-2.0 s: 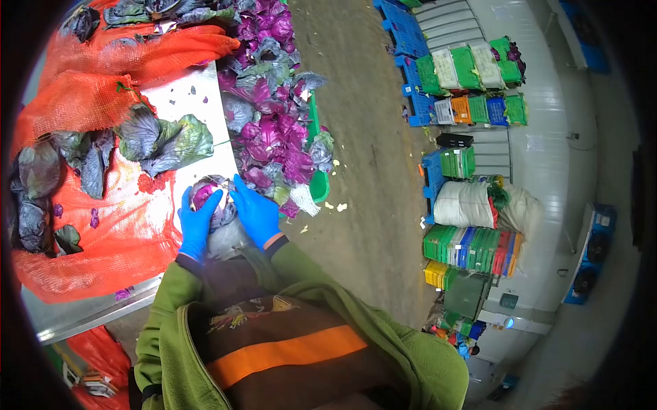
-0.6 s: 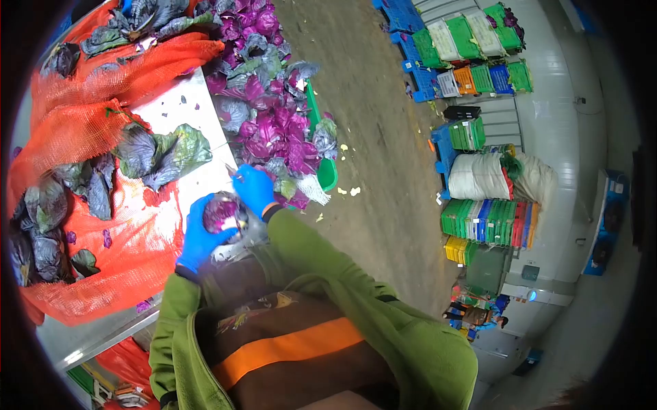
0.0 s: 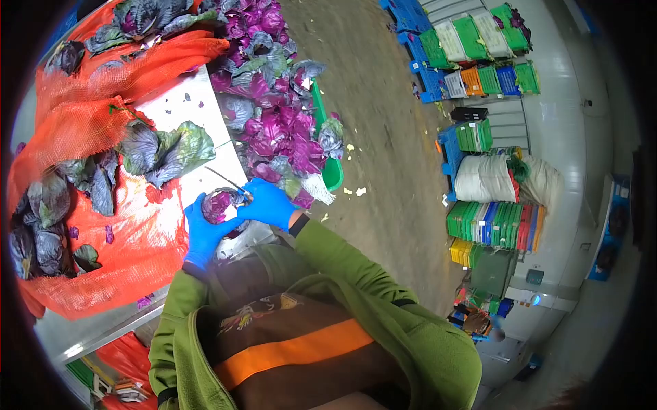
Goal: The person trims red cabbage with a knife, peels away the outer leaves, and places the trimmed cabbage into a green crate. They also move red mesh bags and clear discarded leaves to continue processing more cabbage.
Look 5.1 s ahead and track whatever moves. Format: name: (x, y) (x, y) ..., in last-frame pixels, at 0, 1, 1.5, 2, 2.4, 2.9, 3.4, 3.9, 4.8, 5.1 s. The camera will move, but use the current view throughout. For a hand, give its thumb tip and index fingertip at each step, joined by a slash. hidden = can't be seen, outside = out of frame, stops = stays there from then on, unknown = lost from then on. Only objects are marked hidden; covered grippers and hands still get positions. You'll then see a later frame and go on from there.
red cabbage head: (222, 208) (226, 206) (221, 216) (207, 210) (208, 206) (211, 204) (204, 217) (209, 216) (195, 220) (195, 220)
curved knife: (231, 183) (237, 176) (240, 159) (288, 124) (215, 196) (219, 187) (223, 177) (227, 181) (213, 191) (234, 172)
cupped purple cabbage leaf: hidden hidden (228, 187) (269, 91) (279, 76) stops
left hand: (237, 219)/(201, 193) (239, 213)/(205, 189) (230, 233)/(196, 197) (217, 213)/(184, 196) (226, 215)/(187, 192) (230, 218)/(191, 192) (210, 211)/(191, 203) (214, 216)/(187, 204) (199, 219)/(177, 211) (191, 222)/(179, 205)
right hand: (237, 212)/(243, 196) (240, 194)/(247, 187) (234, 174)/(242, 171) (278, 132)/(282, 126) (234, 210)/(230, 191) (225, 193)/(227, 178) (219, 201)/(229, 191) (225, 198)/(233, 185) (212, 216)/(221, 211) (224, 200)/(227, 192)

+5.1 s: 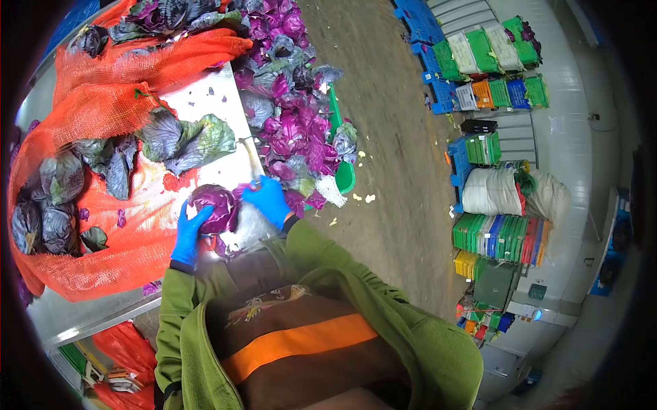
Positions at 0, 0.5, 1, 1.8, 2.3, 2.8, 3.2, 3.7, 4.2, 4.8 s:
red cabbage head: (212, 209) (224, 203) (228, 205) (232, 209) (228, 216) (226, 216) (217, 203) (225, 195) (216, 193) (213, 199)
curved knife: (254, 166) (237, 190) (236, 184) (260, 148) (231, 186) (239, 180) (258, 159) (232, 176) (240, 173) (230, 177)
left hand: (209, 209)/(197, 194) (234, 209)/(207, 181) (243, 218)/(212, 180) (241, 231)/(221, 183) (239, 229)/(205, 200) (235, 221)/(201, 200) (225, 207)/(202, 185) (236, 213)/(217, 172) (238, 205)/(197, 180) (235, 213)/(188, 187)
right hand: (242, 192)/(246, 185) (239, 206)/(243, 188) (243, 213)/(253, 195) (259, 164)/(263, 160) (236, 203)/(245, 197) (237, 201)/(242, 194) (254, 171)/(262, 169) (240, 200)/(246, 187) (241, 189)/(244, 186) (230, 203)/(232, 188)

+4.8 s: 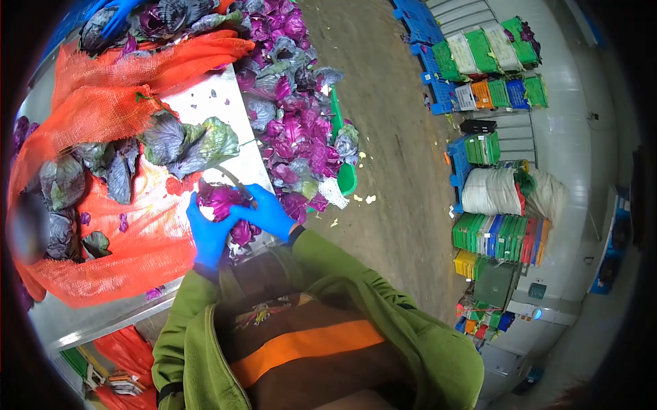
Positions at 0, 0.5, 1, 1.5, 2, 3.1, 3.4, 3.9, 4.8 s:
red cabbage head: (218, 203) (229, 198) (231, 197) (230, 199) (227, 198) (209, 191) (226, 192) (227, 202) (234, 208)
curved knife: (235, 181) (234, 175) (235, 170) (236, 180) (252, 149) (259, 145) (238, 161) (248, 164) (240, 180)
left hand: (240, 217)/(192, 191) (248, 220)/(219, 178) (249, 215)/(220, 177) (247, 220)/(215, 179) (245, 223)/(211, 182) (227, 207)/(189, 176) (240, 213)/(203, 174) (243, 222)/(216, 185) (250, 227)/(222, 192)
right hand: (235, 208)/(236, 192) (232, 203)/(243, 186) (236, 193)/(244, 186) (235, 184)/(241, 167) (240, 164)/(242, 171) (253, 159)/(256, 158) (229, 182)/(237, 164) (242, 183)/(244, 184) (247, 207)/(250, 193)

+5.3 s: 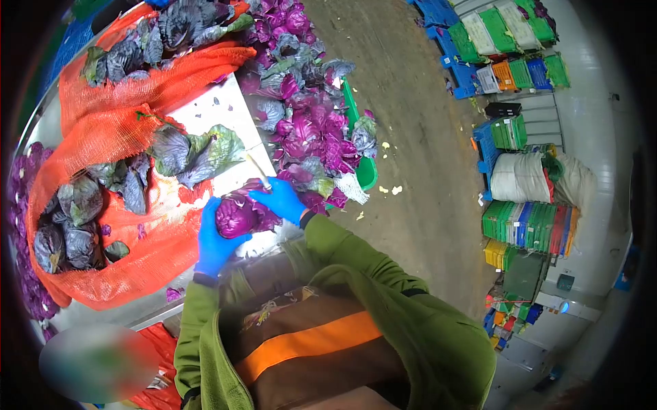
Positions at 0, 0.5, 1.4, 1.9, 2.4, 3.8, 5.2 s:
red cabbage head: (235, 216) (241, 208) (177, 215) (37, 300) (35, 278) hidden hidden
curved knife: (259, 172) (257, 157) (301, 166) (176, 213) (154, 216) (220, 234) (264, 164)
red cabbage head: (80, 199) (80, 199) (80, 199) (80, 199) (80, 199) (151, 187) (243, 217)
left hand: (250, 236)/(218, 200) (257, 234)/(224, 183) (173, 221)/(185, 198) unknown
right hand: (253, 191)/(255, 183) (255, 191)/(255, 163) (291, 186)/(306, 160) (178, 232)/(181, 222) (153, 234)/(159, 224) (207, 247)/(213, 242) (250, 188)/(256, 173)

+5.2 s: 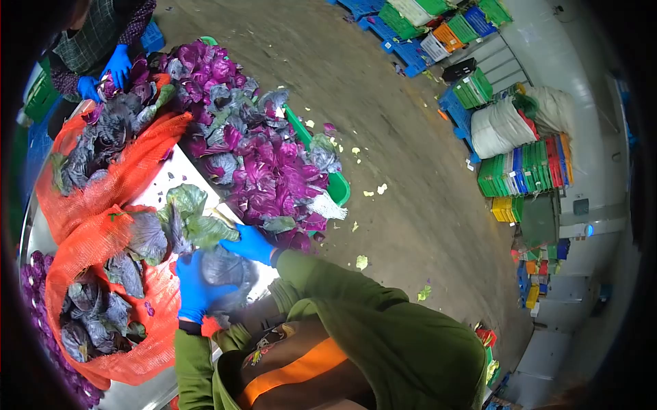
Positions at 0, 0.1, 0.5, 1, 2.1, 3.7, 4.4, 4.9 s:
curved knife: (226, 220) (224, 219) (211, 231) (238, 232) hidden hidden (244, 146) (226, 241)
red cabbage head: (226, 273) (223, 274) (209, 265) (204, 260) (194, 249) (202, 304) (210, 263) (215, 263)
green cabbage leaf: hidden hidden (191, 247) (259, 191) (264, 188) stops
blue-grey cabbage leaf: hidden hidden hidden hidden hidden hidden (223, 177) (218, 160)
left hand: (231, 289)/(200, 248) (236, 290)/(197, 255) (226, 279)/(188, 257) (215, 269)/(179, 257) (206, 255)/(176, 234) (201, 318)/(182, 303) (216, 277)/(188, 262) (213, 263)/(191, 263)
right hand: (220, 246)/(223, 230) (220, 238)/(225, 229) (209, 238)/(209, 229) (247, 239)/(243, 227) (225, 247)/(227, 244) (229, 256)/(227, 254) (229, 170)/(243, 170) (239, 251)/(237, 238)

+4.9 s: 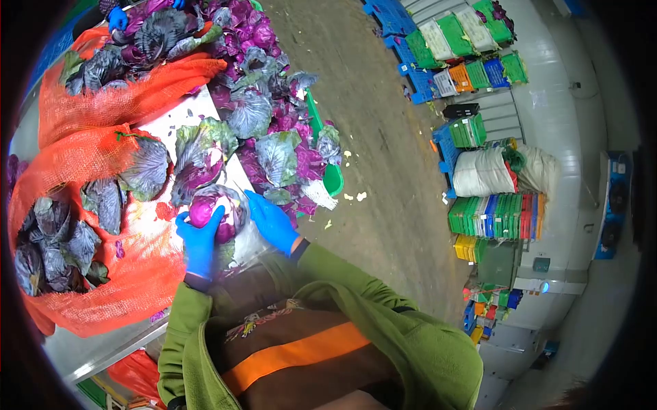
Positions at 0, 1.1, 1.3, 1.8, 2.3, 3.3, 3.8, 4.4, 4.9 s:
curved knife: (236, 192) (232, 185) (247, 165) (293, 128) (227, 194) (236, 197) (255, 178) (242, 202) (251, 200)
red cabbage head: (214, 213) (217, 210) (220, 215) (214, 221) (218, 214) (229, 217) (235, 216) (238, 214) (244, 215)
cupped purple cabbage leaf: hidden hidden (244, 191) (266, 157) (265, 141) stops
left hand: (220, 210)/(190, 206) (234, 208)/(194, 208) (238, 216)/(196, 203) (213, 225)/(198, 196) (217, 208)/(200, 191) (234, 213)/(200, 198) (242, 213)/(209, 198) (245, 211)/(214, 194) (251, 216)/(220, 193)
right hand: (249, 205)/(247, 192) (245, 202)/(253, 188) (253, 182)/(260, 174) (278, 139)/(296, 130) (243, 212)/(242, 191) (251, 214)/(253, 193) (262, 200)/(269, 183) (256, 215)/(261, 193) (256, 210)/(265, 191)

